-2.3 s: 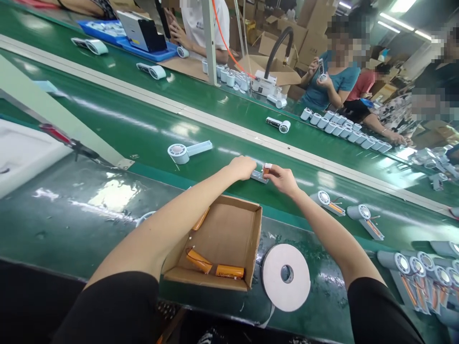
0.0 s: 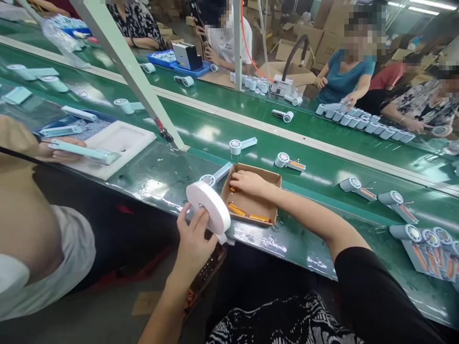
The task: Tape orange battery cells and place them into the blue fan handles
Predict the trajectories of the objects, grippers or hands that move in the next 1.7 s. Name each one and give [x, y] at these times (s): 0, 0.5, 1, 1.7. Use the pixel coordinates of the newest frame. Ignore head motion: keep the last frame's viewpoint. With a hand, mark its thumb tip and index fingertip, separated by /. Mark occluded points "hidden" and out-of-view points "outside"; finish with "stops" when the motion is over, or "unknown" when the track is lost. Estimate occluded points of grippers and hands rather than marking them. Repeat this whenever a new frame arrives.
white tape roll: [208, 208] [226, 206] [280, 216] [302, 223]
orange battery cell: [233, 186] [263, 190] [321, 206] [371, 217]
light blue fan body: [240, 145] [240, 145] [240, 145] [265, 148]
left hand: [211, 224]/[214, 207] [212, 227]/[235, 208] [277, 235]/[283, 219] [265, 156]/[258, 153]
right hand: [236, 185]/[233, 186] [263, 197]/[265, 201] [315, 206]/[314, 200] [369, 218]/[379, 211]

